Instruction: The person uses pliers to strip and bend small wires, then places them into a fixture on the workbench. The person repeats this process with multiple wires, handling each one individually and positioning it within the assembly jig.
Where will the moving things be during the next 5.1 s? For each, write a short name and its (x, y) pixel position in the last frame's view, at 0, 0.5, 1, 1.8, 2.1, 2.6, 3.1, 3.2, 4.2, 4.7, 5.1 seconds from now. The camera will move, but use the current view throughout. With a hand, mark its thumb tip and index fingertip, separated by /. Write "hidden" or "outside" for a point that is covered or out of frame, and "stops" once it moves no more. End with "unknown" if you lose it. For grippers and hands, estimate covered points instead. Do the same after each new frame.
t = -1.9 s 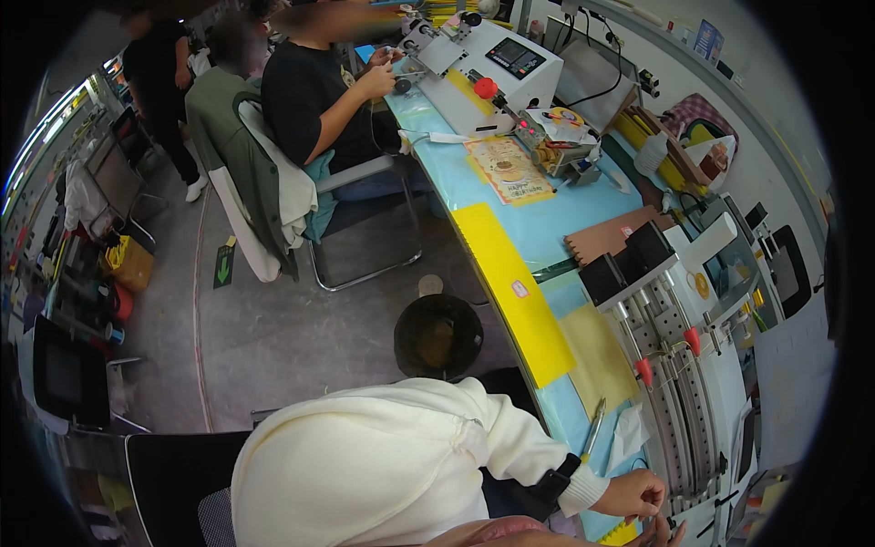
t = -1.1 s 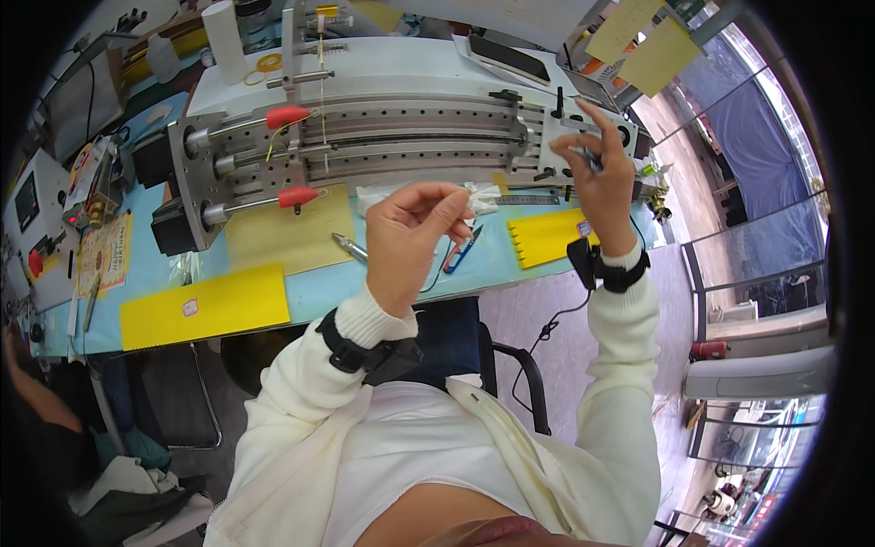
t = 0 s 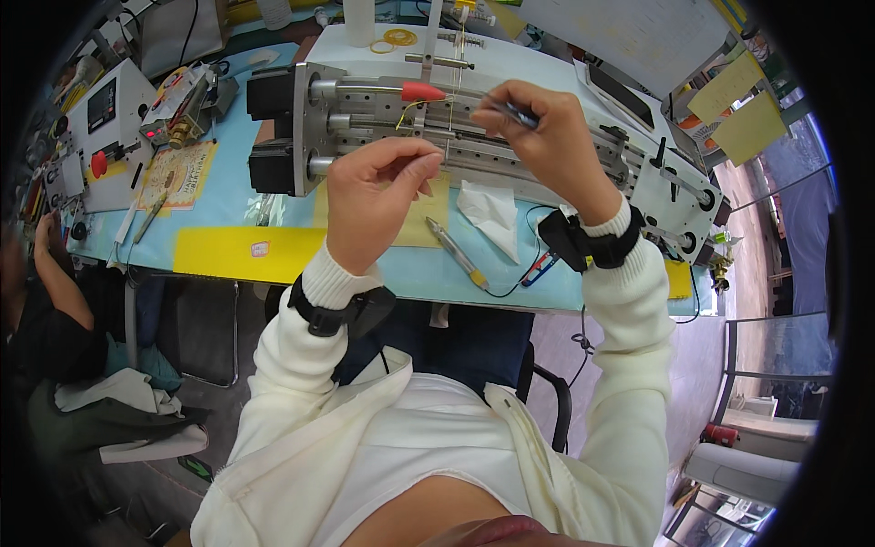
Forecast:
small dark metal snips: (515, 114) (603, 213) (638, 247) (704, 249) (662, 240) (507, 131) (496, 126) (497, 113) (588, 162) (560, 233) (470, 209)
left hand: (433, 163)/(434, 157) (523, 193)/(527, 187) (602, 221)/(598, 220) (558, 186)/(559, 165) (409, 131)/(373, 113) (466, 193)/(463, 198) (455, 145)/(438, 156) (448, 139)/(435, 144) (395, 102)/(381, 110) (376, 143)/(373, 135) (453, 228)/(454, 222)
right hand: (475, 124)/(480, 106) (551, 196)/(566, 140) (621, 242)/(657, 186) (686, 227)/(709, 215) (638, 210)/(644, 195) (467, 141)/(469, 140) (457, 126)/(464, 132) (448, 126)/(452, 136) (543, 137)/(548, 130) (524, 214)/(523, 205) (449, 205)/(455, 194)

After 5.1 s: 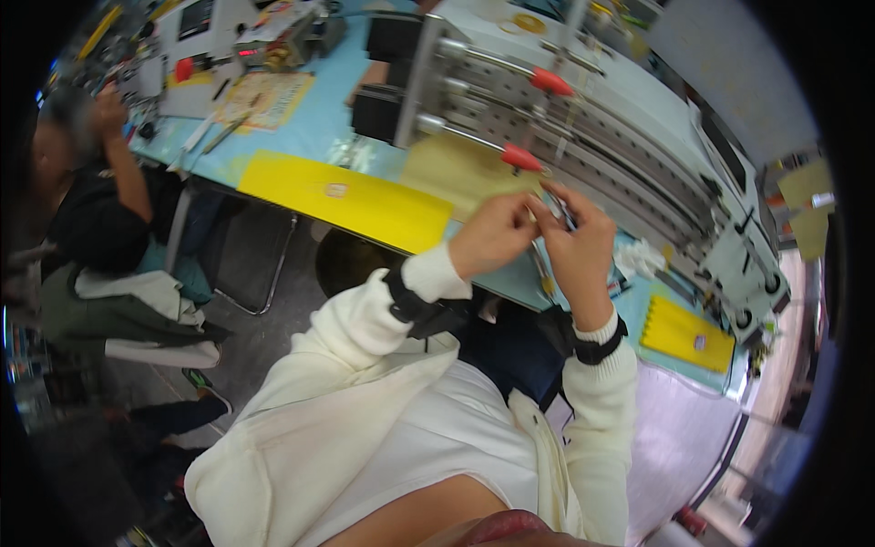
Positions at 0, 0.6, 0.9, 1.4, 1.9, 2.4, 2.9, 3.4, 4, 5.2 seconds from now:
small dark metal snips: (563, 215) (629, 171) (630, 180) (643, 273) (587, 313) (570, 303) (578, 314) (596, 316) (605, 329) (567, 258)
silver and yellow corded pen tool: (543, 273) (543, 273) (543, 273) (543, 273) (543, 273) (543, 273) (543, 273) (543, 273) (543, 273) (549, 224)
left hand: (540, 229)/(541, 222) (570, 182)/(579, 184) (552, 196)/(557, 194) (522, 152)/(508, 151) (379, 155)/(387, 188) (292, 229)/(288, 261) (307, 244)/(305, 235) (436, 260)/(431, 258) (492, 283)/(482, 282) (501, 264)/(493, 264)
right hand: (544, 204)/(552, 195) (602, 161)/(610, 162) (610, 165)/(617, 155) (619, 243)/(622, 238) (563, 289)/(567, 285) (551, 283)/(555, 279) (561, 292)/(564, 289) (578, 292)/(581, 289) (592, 301)/(592, 296) (543, 243)/(559, 224)

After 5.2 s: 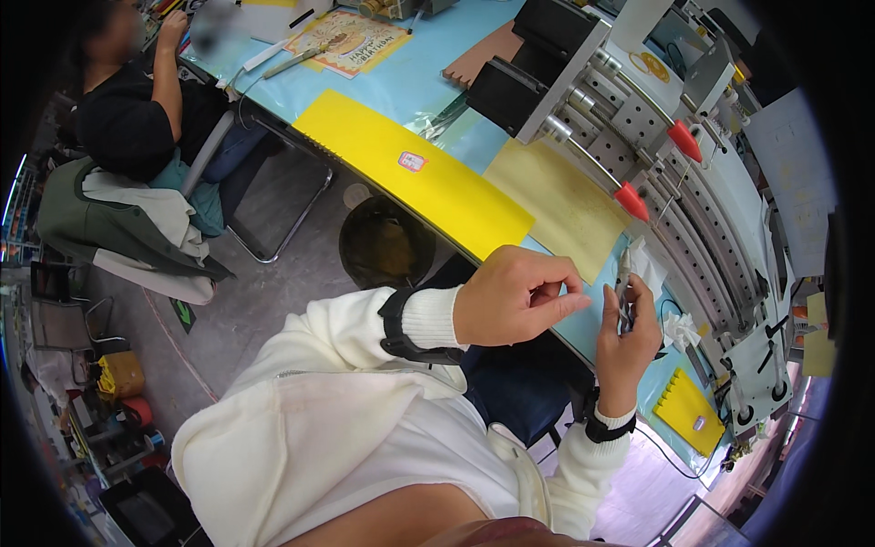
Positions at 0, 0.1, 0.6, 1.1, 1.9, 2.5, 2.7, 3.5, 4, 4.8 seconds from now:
small dark metal snips: (626, 312) (638, 322) (663, 305) (674, 288) (654, 277) (641, 304) (646, 305) (688, 323) (745, 234) (720, 215)
silver and yellow corded pen tool: (623, 273) (636, 290) (665, 281) (642, 300) (640, 266) (634, 278) (635, 279) (680, 293) (730, 228) (698, 218)
left hand: (575, 302)/(567, 299) (583, 274)/(579, 270) (642, 217)/(643, 201) (613, 245)/(610, 245) (630, 244)/(632, 226) (619, 240)/(623, 233) (618, 244)/(621, 235) (627, 227)/(626, 219) (685, 142)/(676, 129) (680, 186)/(671, 175)
right hand: (609, 289)/(629, 275) (618, 298)/(639, 281) (634, 262)/(644, 254) (642, 250)/(645, 237) (620, 250)/(614, 242) (621, 279)/(630, 257) (625, 280)/(635, 253) (669, 292)/(676, 260) (708, 195)/(699, 201) (675, 195)/(669, 180)

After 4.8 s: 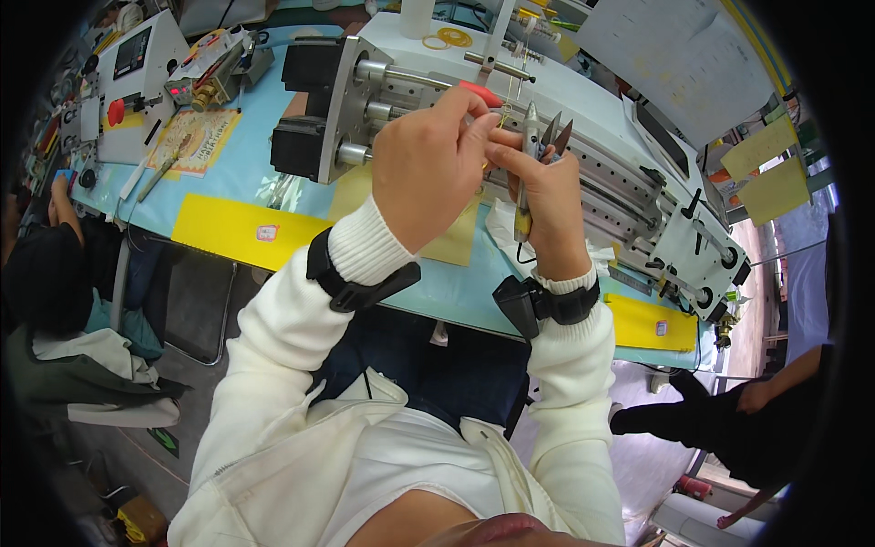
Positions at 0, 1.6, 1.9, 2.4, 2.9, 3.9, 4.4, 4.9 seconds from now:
small dark metal snips: (554, 141) (553, 174) (549, 176) (476, 272) (511, 234) (515, 221) (499, 207) (493, 201)
silver and yellow corded pen tool: (528, 157) (525, 176) (519, 177) (463, 261) (480, 290) stops
left hand: (492, 139)/(480, 134) (480, 141)/(481, 134) (480, 141)/(479, 133) (436, 177)/(445, 166) (465, 198)/(467, 195) (463, 205)/(468, 198) (484, 174)/(482, 172) (487, 172)/(477, 171)
right hand: (493, 149)/(487, 138) (510, 160)/(502, 138) (504, 167)/(501, 144) (457, 279)/(459, 248) (503, 251)/(507, 208) (508, 233)/(517, 202) (500, 229)/(501, 198) (499, 225)/(495, 193)

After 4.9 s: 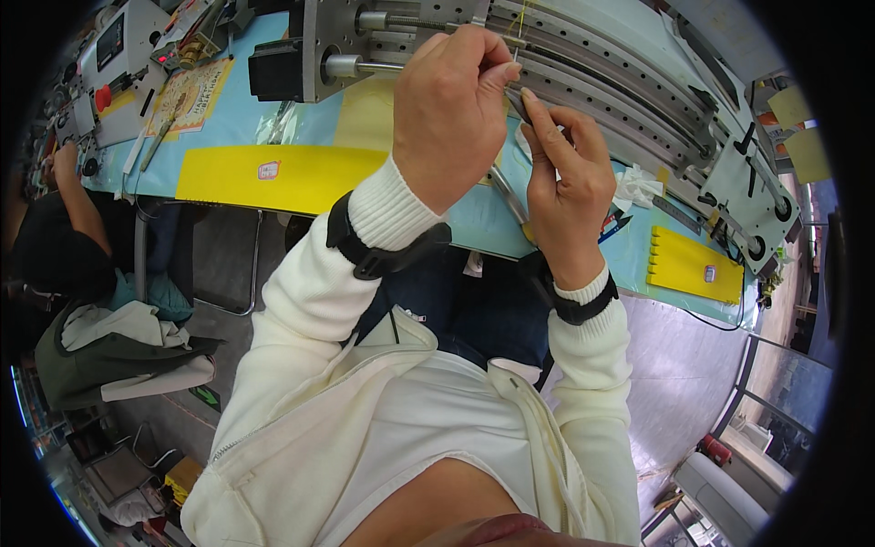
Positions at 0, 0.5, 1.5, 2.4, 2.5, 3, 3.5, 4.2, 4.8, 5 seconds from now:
small dark metal snips: (521, 108) (519, 106) (664, 121) (653, 143) (660, 158) (672, 153) (681, 167) (595, 47) (557, 25) (554, 22)
left hand: (509, 71)/(496, 69) (504, 68)/(495, 65) (476, 32)/(458, 38) (509, 86)/(491, 85) (511, 111)/(493, 107) (512, 127)/(498, 118) (505, 132)/(491, 114) (516, 16)/(515, 7) outside outside
right hand: (531, 137)/(523, 98) (533, 146)/(521, 100) (637, 131)/(640, 94) (638, 152)/(649, 116) (645, 157)/(657, 122) (658, 147)/(672, 114) (662, 170)/(681, 137) (584, 62)/(591, 16) (567, 51)/(558, 12) (564, 49)/(554, 11)

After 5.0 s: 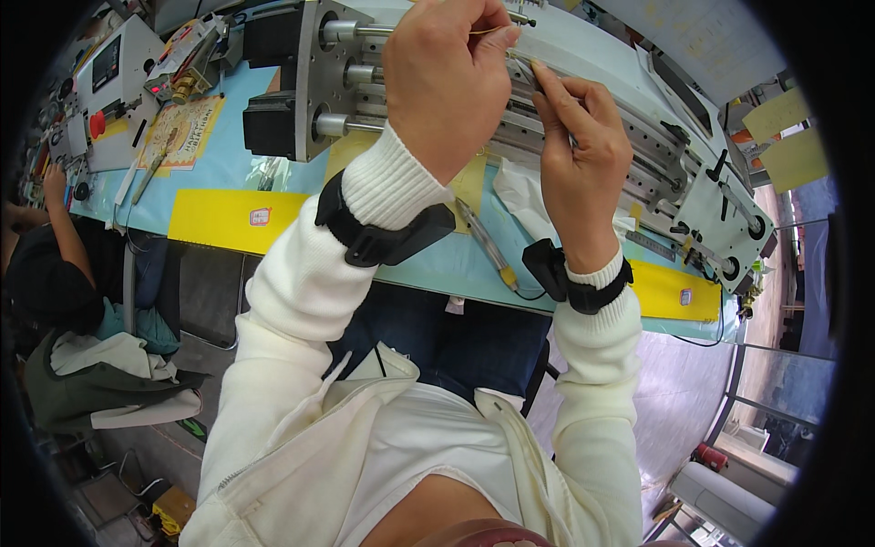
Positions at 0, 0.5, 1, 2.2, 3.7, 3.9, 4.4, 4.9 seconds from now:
small dark metal snips: (532, 78) (523, 69) (523, 68) (711, 283) hidden hidden hidden hidden
left hand: (491, 57)/(484, 57) (506, 32)/(496, 26) (504, 34)/(491, 31) (675, 232)/(681, 212) (684, 257)/(678, 250) (684, 265)/(673, 258) (666, 277)/(654, 267) (651, 287)/(640, 274)
right hand: (541, 104)/(532, 68) (538, 102)/(527, 64) (539, 103)/(529, 61) (698, 264)/(734, 261) unknown

